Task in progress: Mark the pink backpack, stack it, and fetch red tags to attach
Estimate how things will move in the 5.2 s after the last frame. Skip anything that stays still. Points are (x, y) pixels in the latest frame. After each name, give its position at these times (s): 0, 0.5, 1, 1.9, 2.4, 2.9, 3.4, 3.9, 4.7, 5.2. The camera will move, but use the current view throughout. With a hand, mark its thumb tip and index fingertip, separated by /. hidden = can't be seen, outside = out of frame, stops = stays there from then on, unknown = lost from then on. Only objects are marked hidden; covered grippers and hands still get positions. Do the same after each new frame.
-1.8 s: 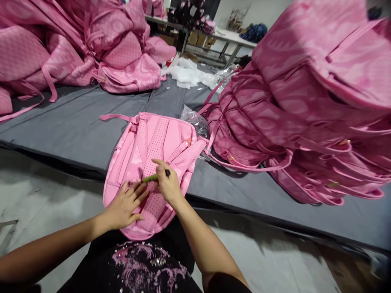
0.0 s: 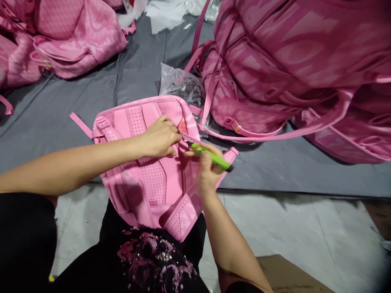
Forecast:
pink backpack: (150, 165) (148, 154) (146, 149) (144, 148) (144, 146) (145, 146) (149, 152) (123, 158) (158, 193) (162, 183)
green marker pen: (211, 157) (216, 162) (207, 159) (206, 161) (201, 160) (204, 158) (206, 163) (185, 235) (174, 188) (185, 170)
left hand: (176, 151)/(173, 143) (180, 157)/(178, 153) (179, 155)/(178, 158) (177, 153)/(176, 158) (177, 152)/(176, 157) (177, 151)/(175, 155) (171, 151)/(170, 141) (151, 201)/(134, 185) (158, 154)/(175, 135) (161, 148)/(179, 137)
right hand: (198, 153)/(197, 145) (201, 154)/(200, 155) (191, 152)/(191, 154) (191, 154)/(192, 154) (186, 154)/(188, 153) (186, 154)/(188, 153) (188, 159)/(192, 153) (162, 211)/(158, 193) (165, 182)/(160, 169) (175, 168)/(176, 152)

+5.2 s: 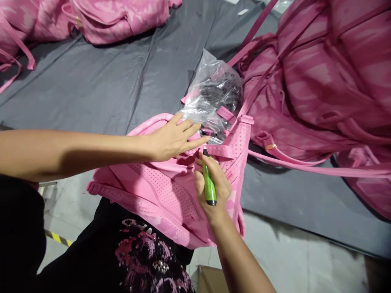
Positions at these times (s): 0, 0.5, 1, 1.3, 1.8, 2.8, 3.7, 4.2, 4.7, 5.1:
pink backpack: (174, 183) (170, 179) (169, 178) (170, 177) (170, 177) (168, 175) (168, 176) (169, 179) (171, 183) (173, 184)
green marker pen: (208, 179) (202, 147) (199, 146) (199, 145) (199, 164) (183, 157) (178, 157) (185, 166) (173, 161) (173, 161)
left hand: (183, 146)/(206, 139) (178, 147)/(200, 124) (176, 151)/(200, 126) (178, 151)/(204, 125) (180, 146)/(202, 127) (179, 141)/(201, 128) (178, 142)/(201, 127) (162, 143)/(186, 114) (156, 143)/(189, 115) (154, 141)/(188, 114)
right hand: (195, 172)/(203, 157) (189, 152)/(197, 135) (184, 152)/(198, 129) (187, 151)/(199, 129) (191, 167)/(189, 158) (189, 165)/(175, 163) (190, 166)/(173, 163) (190, 168)/(174, 161) (175, 163)/(164, 152) (174, 162)/(164, 151)

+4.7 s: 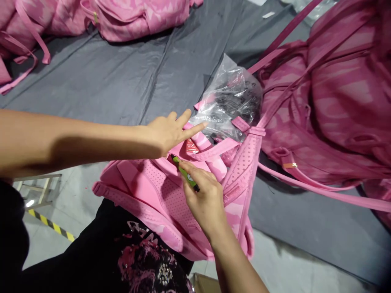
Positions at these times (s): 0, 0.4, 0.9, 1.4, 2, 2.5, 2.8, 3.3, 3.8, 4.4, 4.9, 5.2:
green marker pen: (186, 174) (185, 174) (186, 173) (187, 173) (180, 167) (179, 164) (182, 165) (183, 166) (179, 165) (173, 156) (181, 166) (177, 164)
left hand: (167, 151)/(205, 124) (165, 148)/(205, 123) (168, 148)/(205, 126) (167, 145)/(204, 127) (169, 143)/(204, 126) (164, 143)/(202, 126) (164, 142)/(202, 126) (167, 141)/(202, 125) (167, 143)/(203, 126) (165, 142)/(202, 125) (168, 140)/(202, 125) (167, 139)/(202, 126)
right hand: (187, 176)/(176, 163) (185, 175)/(176, 162) (186, 176)/(179, 163) (188, 175)/(178, 162) (177, 166)/(173, 155) (174, 163)/(173, 154) (177, 166)/(173, 154) (176, 161)/(174, 155) (180, 166)/(167, 155) (180, 167)/(166, 157) (179, 165)/(167, 155) (177, 166)/(169, 152)

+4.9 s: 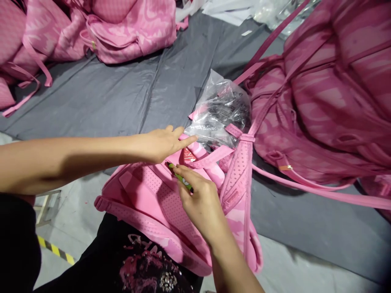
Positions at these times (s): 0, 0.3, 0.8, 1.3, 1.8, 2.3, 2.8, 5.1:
pink backpack: (180, 207) (180, 209) (181, 211) (163, 211) (159, 204) (172, 212) (153, 205) hidden
green marker pen: (180, 178) (176, 176) (183, 179) (193, 195) (259, 161) hidden hidden hidden
left hand: (166, 153)/(197, 137) (166, 152)/(196, 138) (165, 151)/(197, 138) (146, 153)/(175, 141) (142, 154)/(168, 139) (145, 154)/(171, 138) (144, 151)/(169, 138) unknown
right hand: (178, 177)/(166, 168) (177, 177)/(168, 165) (179, 181)/(172, 170) (190, 190)/(180, 179) (238, 153)/(242, 161) (213, 151)/(214, 146) (218, 152)/(214, 149) unknown

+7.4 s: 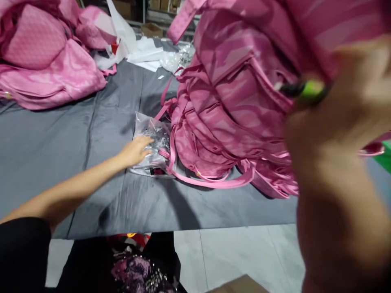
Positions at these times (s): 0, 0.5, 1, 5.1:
green marker pen: (304, 90) (158, 209) outside hidden
clear plastic bag of dark items: (152, 145) (136, 160) (122, 211) hidden
left hand: (152, 152)/(155, 142) (131, 177)/(130, 170) outside unknown
right hand: (316, 82)/(317, 65) (152, 216)/(157, 210) outside (214, 252)/(206, 248)

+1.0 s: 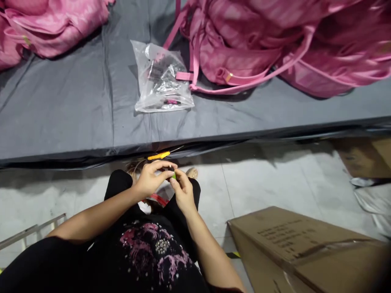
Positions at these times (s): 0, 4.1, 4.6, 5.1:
green marker pen: (173, 174) hidden (249, 179) hidden
right hand: (172, 178)/(171, 171) (246, 180)/(237, 179) (250, 196)/(244, 194) (246, 193)/(241, 191)

